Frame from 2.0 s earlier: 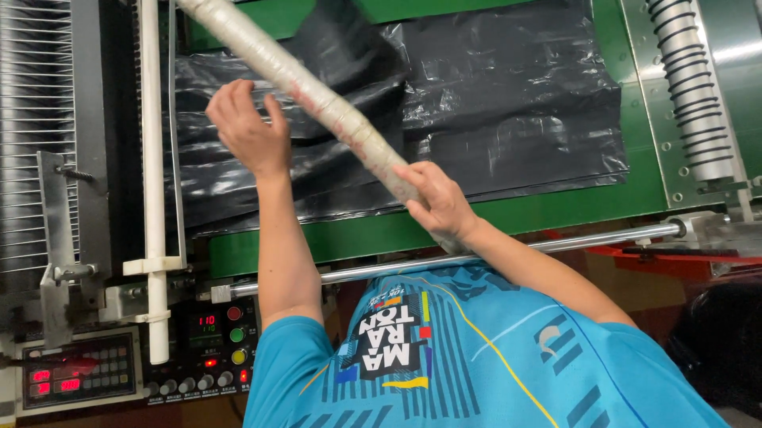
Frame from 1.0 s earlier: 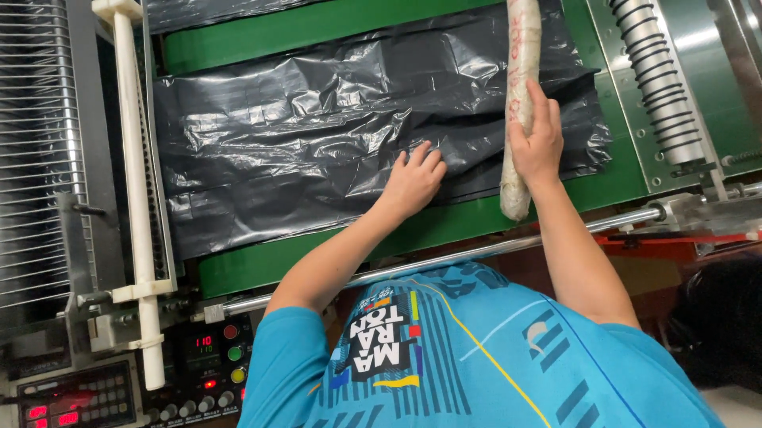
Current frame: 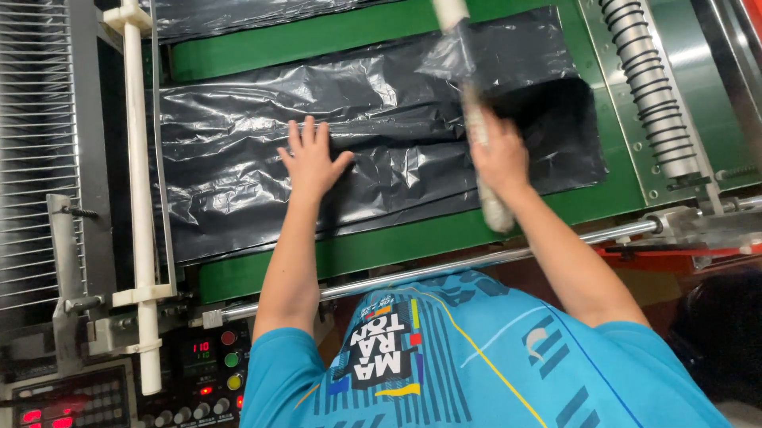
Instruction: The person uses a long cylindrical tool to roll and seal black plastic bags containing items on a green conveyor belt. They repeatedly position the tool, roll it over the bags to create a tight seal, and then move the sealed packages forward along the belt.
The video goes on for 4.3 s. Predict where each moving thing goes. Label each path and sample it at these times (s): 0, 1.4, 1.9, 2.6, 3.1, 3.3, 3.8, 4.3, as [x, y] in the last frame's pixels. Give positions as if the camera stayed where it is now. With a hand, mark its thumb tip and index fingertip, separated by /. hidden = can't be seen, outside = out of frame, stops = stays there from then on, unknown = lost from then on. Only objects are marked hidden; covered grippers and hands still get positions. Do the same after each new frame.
long white wrapped stick with red writing: [472, 105] [384, 104] [516, 102] [289, 117] [469, 96] [529, 93] [452, 102] [254, 93]
left hand: [348, 157]/[324, 127] [307, 141]/[277, 116] [384, 188]/[375, 154] [238, 122]/[216, 108] [327, 152]/[303, 122] [351, 165]/[330, 132] [328, 136]/[314, 112] [255, 123]/[233, 100]
right hand: [476, 143]/[482, 110] [419, 169]/[414, 133] [510, 142]/[520, 104] [374, 209]/[360, 175] [474, 138]/[478, 104] [520, 136]/[533, 100] [456, 157]/[462, 115] [367, 207]/[353, 173]

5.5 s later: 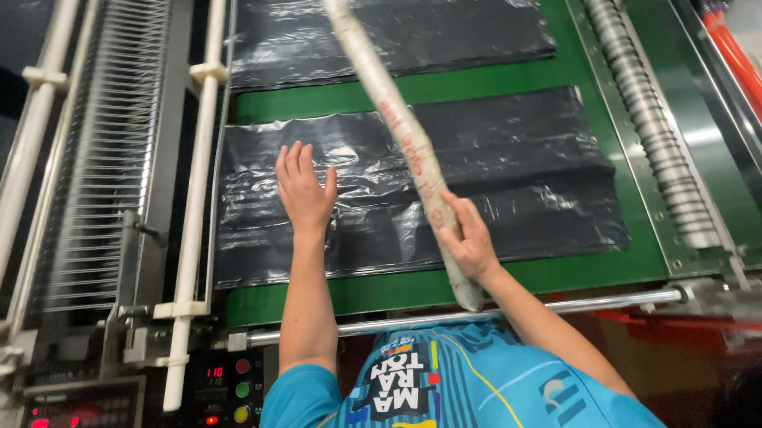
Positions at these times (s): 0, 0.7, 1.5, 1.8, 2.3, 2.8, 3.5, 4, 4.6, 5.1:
long white wrapped stick with red writing: [402, 128] [392, 121] [522, 122] [424, 100] [342, 115] [414, 97] [404, 93] [398, 133] [446, 133] [537, 147]
left hand: [332, 171]/[309, 148] [337, 185]/[317, 161] [365, 191]/[346, 160] [310, 165]/[289, 145] [305, 164]/[296, 150] [324, 167]/[324, 161] [333, 171]/[331, 181] [319, 164]/[316, 163] [366, 195]/[350, 170] [420, 233]/[410, 188]
right hand: [440, 232]/[443, 193] [435, 214]/[436, 178] [518, 194]/[530, 162] [453, 217]/[459, 177] [422, 247]/[418, 212] [447, 228]/[453, 194] [446, 226]/[450, 192] [428, 224]/[430, 187] [459, 194]/[465, 163] [528, 194]/[541, 164]

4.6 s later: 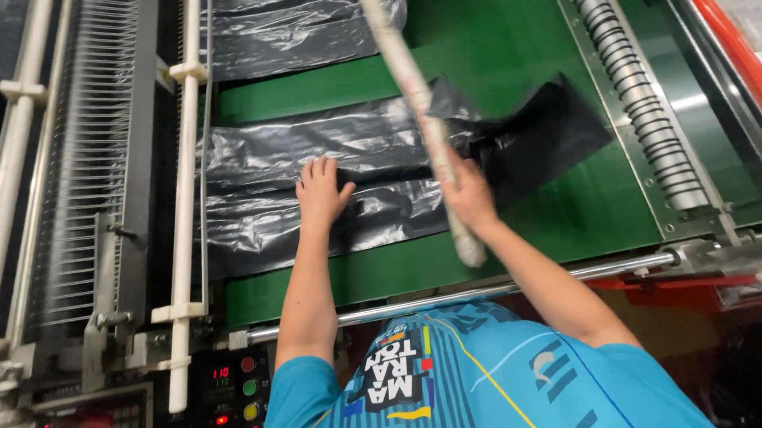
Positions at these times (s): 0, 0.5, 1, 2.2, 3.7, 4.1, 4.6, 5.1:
long white wrapped stick with red writing: [426, 119] [518, 126] [498, 132] [414, 134] [382, 132] [504, 123] [406, 135] [289, 136]
left hand: [352, 188]/[335, 164] [409, 221]/[396, 178] [390, 190]/[376, 153] [324, 176]/[307, 156] [314, 173]/[293, 151] [352, 193]/[336, 171] [329, 165]/[315, 144] [276, 166]/[253, 148]
right hand: [444, 179]/[447, 148] [513, 174]/[523, 143] [497, 181]/[505, 143] [437, 197]/[434, 166] [415, 204]/[412, 173] [502, 169]/[509, 138] [426, 202]/[425, 167] [377, 238]/[365, 204]

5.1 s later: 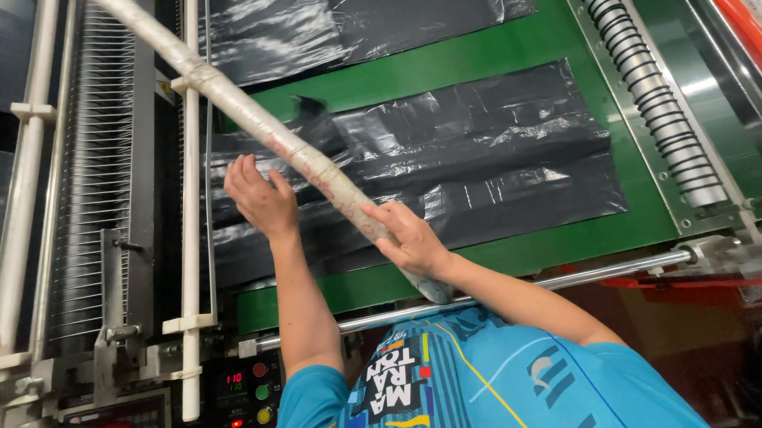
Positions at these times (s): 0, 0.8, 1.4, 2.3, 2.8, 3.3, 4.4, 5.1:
long white wrapped stick with red writing: [283, 143] [509, 120] [315, 157] [510, 137] [427, 152] [318, 168] [397, 159] [421, 147]
left hand: [274, 172]/[251, 155] [362, 197]/[343, 171] [275, 170]/[250, 155] [363, 206]/[350, 186] [406, 212]/[396, 201] [281, 171]/[263, 158] [288, 172]/[266, 156] [327, 188]/[303, 166]
right hand: [376, 241]/[363, 208] [505, 164]/[513, 133] [383, 242]/[371, 207] [508, 182]/[516, 145] [438, 199]/[438, 160] [377, 236]/[364, 202] [418, 218]/[414, 181] [441, 198]/[438, 165]

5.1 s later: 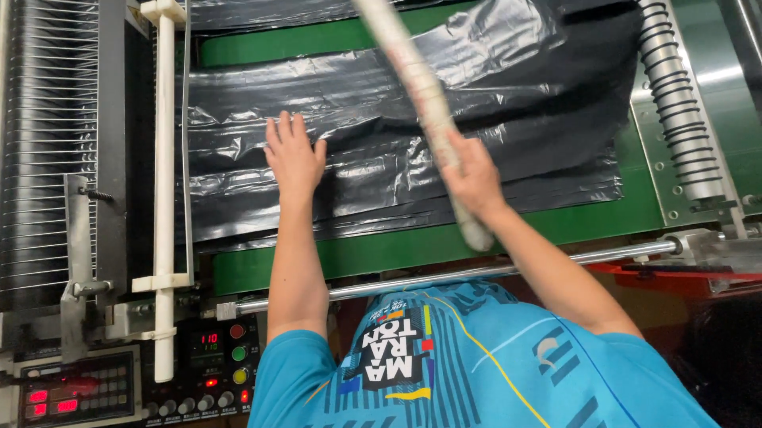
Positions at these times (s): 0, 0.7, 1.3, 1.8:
long white wrapped stick with red writing: [431, 109] [471, 112] [277, 126] [512, 100]
left hand: [322, 146]/[298, 119] [320, 139]/[301, 115] [259, 121]/[230, 104] [337, 159]/[318, 135]
right hand: [446, 167]/[447, 131] [468, 162]/[479, 122] [374, 219]/[358, 187] [508, 148]/[520, 114]

